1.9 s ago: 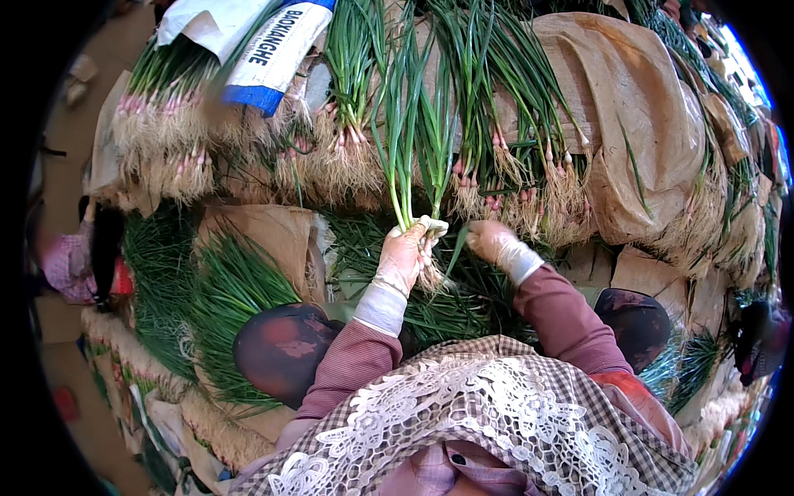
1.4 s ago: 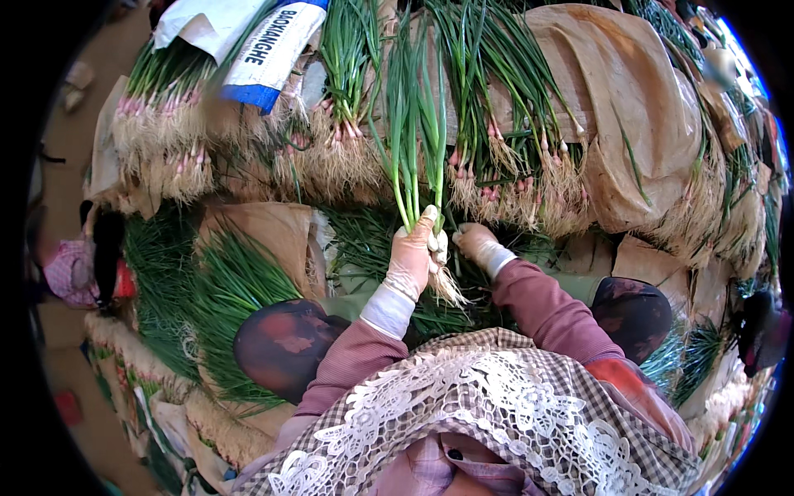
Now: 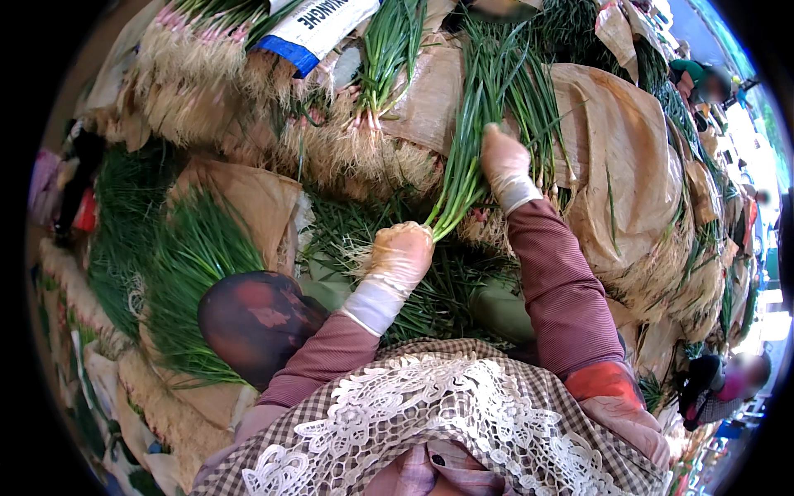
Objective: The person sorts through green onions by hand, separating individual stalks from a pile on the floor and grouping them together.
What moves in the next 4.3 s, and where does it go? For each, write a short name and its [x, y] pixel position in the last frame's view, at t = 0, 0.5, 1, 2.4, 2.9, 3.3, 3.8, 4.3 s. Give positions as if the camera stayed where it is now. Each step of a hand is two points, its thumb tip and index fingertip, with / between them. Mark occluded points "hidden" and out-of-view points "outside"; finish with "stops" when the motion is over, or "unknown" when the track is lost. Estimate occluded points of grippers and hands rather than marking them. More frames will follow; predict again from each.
large bunch of green onions: [465, 167] [426, 161] [433, 156] [419, 160] [431, 168] [454, 165] [456, 166] [423, 158]
single green onion: hidden [479, 135] [492, 120] [476, 157] [477, 160] hidden hidden hidden
left hand: [425, 242]/[418, 241] [417, 209]/[417, 212] [434, 224]/[447, 230] [436, 209]/[449, 219] [442, 215]/[440, 236] [445, 211]/[439, 242] [444, 214]/[436, 241] [426, 213]/[435, 227]
right hand: [497, 136]/[501, 137] [473, 269]/[475, 260] [451, 171]/[459, 181] [449, 240]/[454, 238] [458, 210]/[456, 218] [456, 187]/[444, 184] [475, 179]/[459, 183] [460, 237]/[468, 237]

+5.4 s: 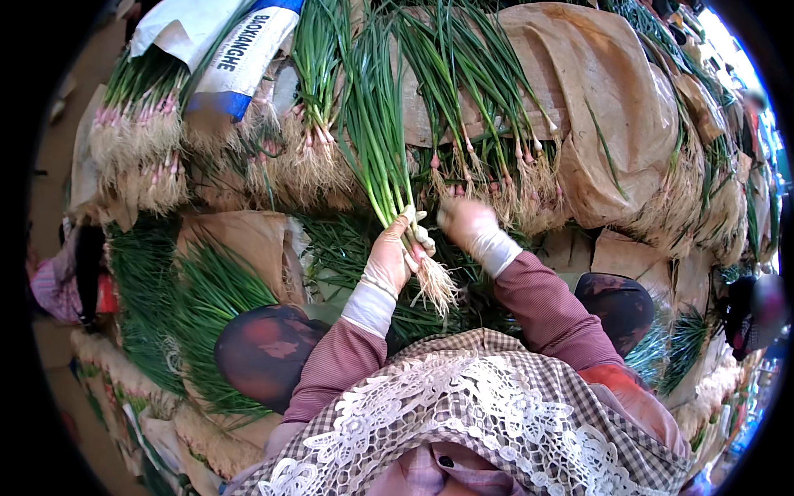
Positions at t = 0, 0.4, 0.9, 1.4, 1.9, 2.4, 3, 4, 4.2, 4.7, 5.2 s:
large bunch of green onions: [382, 161] [376, 160] [391, 159] [384, 161] [394, 168] [391, 160] [396, 161] [382, 135] [380, 124] [368, 136] [417, 136]
single green onion: [431, 105] [430, 152] [423, 153] hidden hidden hidden hidden hidden hidden hidden hidden
single green onion: hidden hidden [442, 104] [437, 113] [426, 154] hidden hidden hidden hidden hidden hidden
single green onion: hidden hidden hidden hidden [445, 95] [440, 99] [435, 136] hidden hidden hidden hidden
single green onion: hidden hidden hidden hidden hidden hidden hidden hidden [434, 92] [432, 120] [444, 143]
left hand: [409, 211]/[423, 218] [413, 212]/[429, 213] [408, 208]/[424, 212] [407, 208]/[417, 212] [414, 213]/[426, 219] [420, 222]/[433, 220] [422, 215]/[434, 216] [411, 223]/[425, 210] [415, 221]/[429, 209] [413, 205]/[426, 208] [424, 217]/[430, 226]
right hand: [447, 219]/[455, 217] [440, 232]/[445, 226] [430, 224]/[437, 222] [435, 177]/[441, 178] [427, 190]/[423, 199] [448, 172]/[460, 171] [458, 200]/[448, 215] [448, 144]/[455, 138] [452, 142]/[454, 135] [453, 201]/[457, 195] [435, 187]/[417, 188]

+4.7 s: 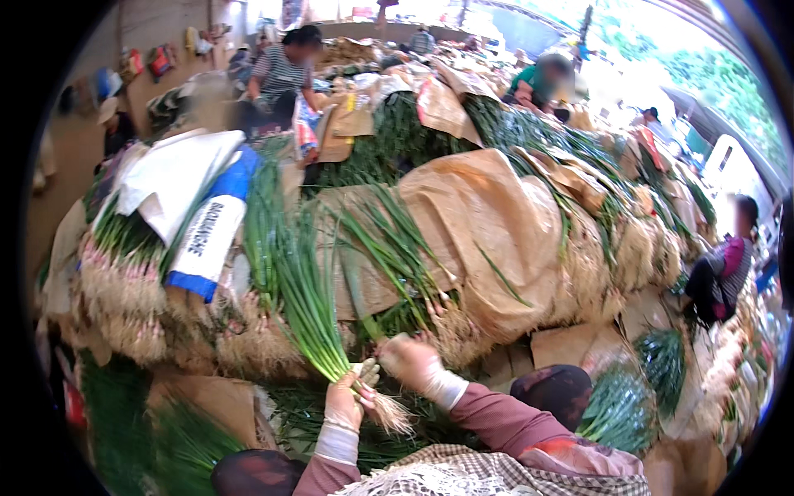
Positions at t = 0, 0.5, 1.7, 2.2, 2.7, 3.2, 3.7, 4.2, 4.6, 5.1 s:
large bunch of green onions: [310, 316] [346, 313] [341, 330] [327, 308] [348, 328] [351, 331] [360, 330] [342, 326] [334, 329] [338, 334]
single green onion: [357, 295] [370, 313] hidden hidden hidden hidden hidden hidden hidden hidden
single green onion: hidden hidden [383, 250] [387, 272] [372, 312] [389, 305] hidden hidden hidden hidden
single green onion: hidden hidden hidden hidden hidden hidden hidden [412, 256] [410, 258] [372, 327]
left hand: [355, 367]/[366, 367] [364, 375]/[371, 380] [375, 374]/[382, 373] [365, 367]/[371, 361] [380, 375]/[388, 373] [374, 370]/[383, 377] [394, 384]/[407, 378] [383, 373]/[393, 370] [363, 369]/[373, 359] [381, 373]/[392, 369]
right hand: [387, 357]/[390, 351] [372, 348]/[358, 352] [402, 352]/[416, 348] [398, 342]/[411, 337] [387, 336]/[376, 346] [374, 338]/[369, 346] [436, 298]/[442, 293] [409, 366]/[414, 358] [440, 302]/[446, 298] [403, 378]/[407, 382]

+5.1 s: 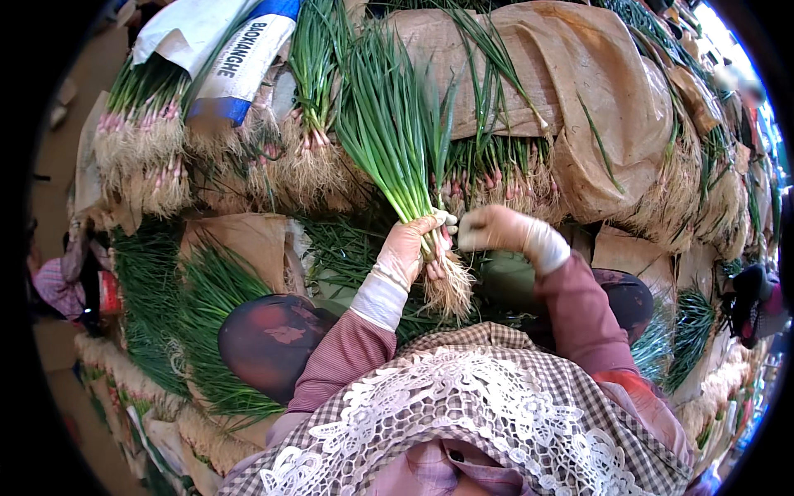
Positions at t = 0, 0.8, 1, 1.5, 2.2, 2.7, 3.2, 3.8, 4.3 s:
large bunch of green onions: [395, 161] [402, 163] [378, 153] [400, 161] [417, 157] [412, 157] [417, 160] [374, 100] [391, 120]
single green onion: [481, 105] [485, 115] [464, 139] [449, 145] hidden hidden hidden hidden hidden
left hand: [437, 217]/[451, 215] [429, 218]/[441, 212] [424, 211]/[433, 203] [437, 222]/[445, 223] [438, 226]/[457, 218] [446, 221]/[456, 222] [450, 227]/[460, 219] [401, 241]/[426, 220] [443, 224]/[459, 209]
right hand: [463, 227]/[464, 234] [484, 178]/[493, 175] [456, 210]/[458, 200] [446, 206]/[450, 207] [526, 126]/[537, 124] [463, 219]/[465, 225] [457, 217]/[450, 213] [328, 149]/[326, 146] [426, 126]/[415, 125]

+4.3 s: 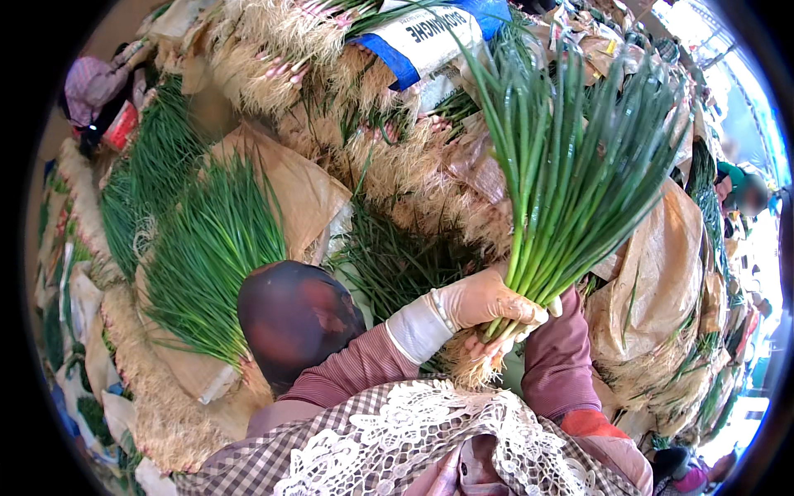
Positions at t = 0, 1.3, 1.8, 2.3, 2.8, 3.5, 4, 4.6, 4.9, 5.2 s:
large bunch of green onions: [558, 217] [489, 208] [484, 218] [491, 219] [487, 212] [489, 216] [501, 222] [495, 224] [496, 227] [502, 227]
single green onion: hidden [549, 227] [521, 231] hidden hidden hidden hidden hidden hidden hidden
single green onion: hidden hidden [569, 236] [565, 242] [542, 237] [539, 234] [556, 245] [543, 240] [542, 234] hidden
left hand: [547, 319]/[556, 312] [494, 272]/[499, 277] [487, 284]/[495, 290] [484, 284]/[495, 283] [488, 280]/[496, 279] [487, 287]/[496, 287] [488, 287]/[501, 288] [483, 280]/[496, 282] [487, 290]/[501, 290] [478, 283]/[502, 287]
right hand: [528, 210]/[519, 202] [522, 288]/[524, 289] [503, 259]/[501, 258] [512, 281]/[519, 283] [500, 305]/[487, 298] [503, 247]/[493, 249] [502, 275]/[503, 269] [510, 253]/[500, 253] [510, 267]/[500, 263] [514, 260]/[509, 261]

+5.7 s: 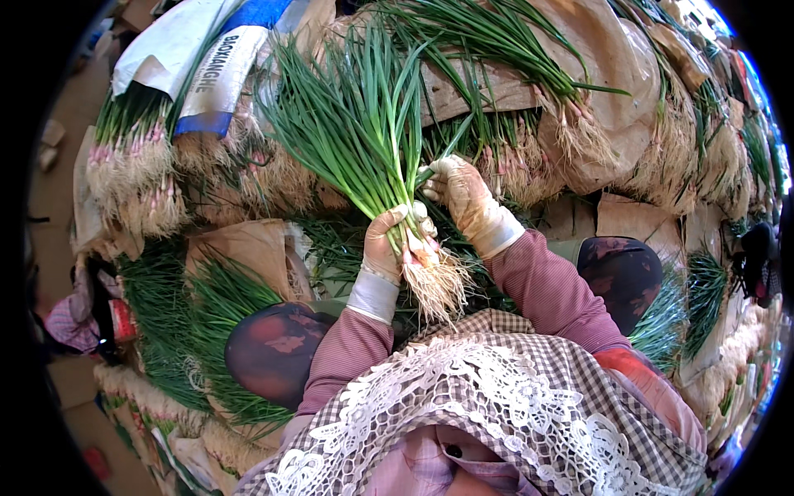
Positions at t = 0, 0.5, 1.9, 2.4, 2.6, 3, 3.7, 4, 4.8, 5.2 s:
large bunch of green onions: [366, 161] [362, 160] [374, 150] [370, 144] [368, 137] [375, 147] [368, 134] [366, 144] [374, 153] [376, 155]
small bunch of green onions: [524, 52] [524, 52] [524, 52] [517, 46] [504, 42] [486, 61] stops
single green onion: hidden hidden hidden hidden hidden hidden [488, 94] [490, 107] [444, 135] [443, 138]
left hand: [397, 211]/[422, 210] [396, 214]/[426, 197] [412, 203]/[435, 189] [420, 189]/[437, 172] [425, 183]/[439, 169] [440, 197]/[448, 193] [429, 180]/[438, 168] [427, 183]/[438, 176] [435, 202]/[445, 200] [433, 205]/[442, 200]
right hand: [435, 165]/[431, 164] [445, 230]/[454, 225] [448, 221]/[445, 223] [574, 108]/[580, 104] [549, 106]/[558, 99] [475, 140]/[468, 147] [512, 123]/[521, 123] [520, 135]/[517, 137] [465, 133]/[456, 146] [452, 213]/[456, 212]

